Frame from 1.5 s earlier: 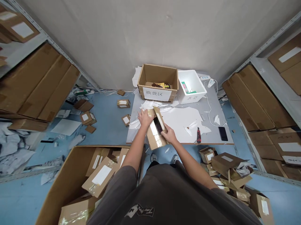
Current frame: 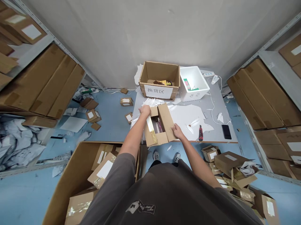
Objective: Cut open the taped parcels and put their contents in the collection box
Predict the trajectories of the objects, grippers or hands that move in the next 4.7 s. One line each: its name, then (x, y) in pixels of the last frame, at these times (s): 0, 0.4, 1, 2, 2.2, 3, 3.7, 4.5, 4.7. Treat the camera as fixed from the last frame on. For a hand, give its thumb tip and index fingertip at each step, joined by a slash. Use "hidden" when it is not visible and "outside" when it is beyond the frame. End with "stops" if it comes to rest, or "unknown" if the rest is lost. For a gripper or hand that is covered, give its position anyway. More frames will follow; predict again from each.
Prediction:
small taped cardboard box: (159, 126) (155, 127) (158, 127) (158, 128) (158, 129) (157, 131) (156, 131) stops

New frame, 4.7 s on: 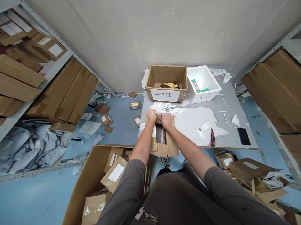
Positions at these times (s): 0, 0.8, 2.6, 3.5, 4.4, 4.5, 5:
small taped cardboard box: (162, 136) (164, 135) (163, 133) (166, 126) (162, 126) (160, 125) (153, 121)
magenta book with Chinese title: (161, 135) (161, 135) hidden (152, 136) (169, 131) (177, 132) (229, 137)
thin white wrapping sheet: hidden hidden hidden hidden hidden (166, 129) (181, 128)
left hand: (156, 114)/(154, 112) (160, 123)/(153, 113) (158, 132)/(153, 124) (169, 145)/(165, 134) (165, 147)/(163, 135) (162, 146)/(161, 135) (153, 139)/(152, 130)

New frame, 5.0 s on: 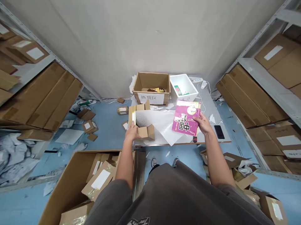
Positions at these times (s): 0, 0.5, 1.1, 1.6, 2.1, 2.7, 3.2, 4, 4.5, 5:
small taped cardboard box: (140, 122) (149, 121) stops
magenta book with Chinese title: (186, 117) (202, 123) (209, 120) (185, 124) (182, 126) (182, 127) (180, 124) (181, 118) (183, 120) (184, 114)
thin white wrapping sheet: (163, 124) (178, 125) (183, 126) (175, 128) (173, 129) (170, 131) (173, 132) stops
left hand: (140, 138)/(138, 130) (167, 122)/(166, 112) (179, 122)/(178, 120) (172, 123)/(172, 119) (170, 132)/(168, 129) (164, 142)/(163, 141) (169, 131)/(170, 127) (171, 123)/(172, 122) (178, 124)/(175, 121) (191, 126)/(182, 112)
right hand: (192, 117)/(192, 110) (209, 122)/(206, 115) (215, 119)/(212, 113) (188, 122)/(187, 119) (186, 124)/(186, 122) (187, 125)/(187, 123) (184, 122)/(184, 121) (187, 117)/(187, 116) (189, 120)/(189, 115) (188, 119)/(187, 111)

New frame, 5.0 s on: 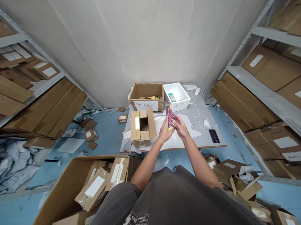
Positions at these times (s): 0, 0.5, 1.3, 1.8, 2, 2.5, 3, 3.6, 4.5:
magenta book with Chinese title: (170, 117) (165, 118) (163, 114) (165, 116) (164, 116) (158, 105) (153, 89) (154, 98) (154, 98)
left hand: (176, 128)/(169, 115) (164, 126)/(159, 118) (162, 119)/(160, 116) (161, 120)/(157, 114) (159, 120)/(155, 112) (152, 119)/(148, 104) (153, 96)/(149, 85) (146, 96)/(144, 90) (142, 131)/(137, 122)
right hand: (172, 122)/(173, 115) (171, 125)/(176, 115) (169, 124)/(173, 115) (171, 123)/(175, 114) (169, 123)/(173, 115) (154, 111)/(161, 102) (153, 97)/(152, 86) (155, 95)/(156, 87) (161, 126)/(162, 119)

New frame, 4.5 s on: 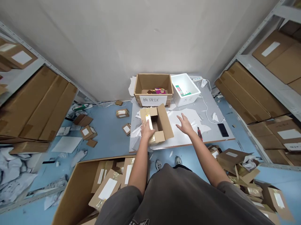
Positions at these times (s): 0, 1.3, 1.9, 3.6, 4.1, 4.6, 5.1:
small taped cardboard box: (156, 124) (164, 133) (163, 133) (164, 130) (165, 128) (161, 129) (162, 131)
red and black utility knife: (199, 134) (201, 125) (163, 119) (180, 116) (203, 131) stops
left hand: (155, 130)/(148, 120) (158, 135)/(153, 125) (159, 135)/(153, 126) (160, 134)/(156, 126) (160, 132)/(156, 124) (151, 132)/(146, 128) (148, 143)/(152, 135)
right hand: (177, 124)/(176, 116) (199, 128)/(202, 127) (161, 120)/(163, 118) (180, 115)/(181, 116) (203, 128)/(203, 130) unknown

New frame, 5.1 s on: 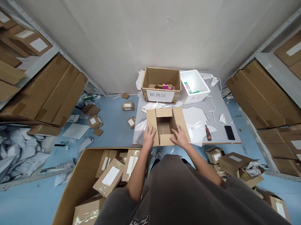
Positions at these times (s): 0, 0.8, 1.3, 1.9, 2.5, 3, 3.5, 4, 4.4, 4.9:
small taped cardboard box: (166, 127) (164, 124) (168, 124) (163, 128) (165, 129) (167, 127) (230, 127) outside outside outside
thin white wrapping sheet: (195, 133) (190, 130) (192, 121) (165, 118) (165, 129) (164, 126) (217, 123) outside outside hidden
left hand: (152, 138)/(156, 130) (156, 137)/(157, 132) (159, 132)/(159, 126) (161, 144)/(160, 137) (159, 149)/(159, 137) (158, 147)/(161, 141) (198, 142)/(203, 138) (297, 194)/outside outside (254, 145)/(258, 135)
right hand: (171, 137)/(172, 130) (184, 134)/(185, 133) (195, 120)/(194, 120) (163, 130)/(161, 130) (172, 148)/(173, 135) (174, 147)/(175, 136) (217, 153)/(224, 142) outside outside (285, 161)/outside

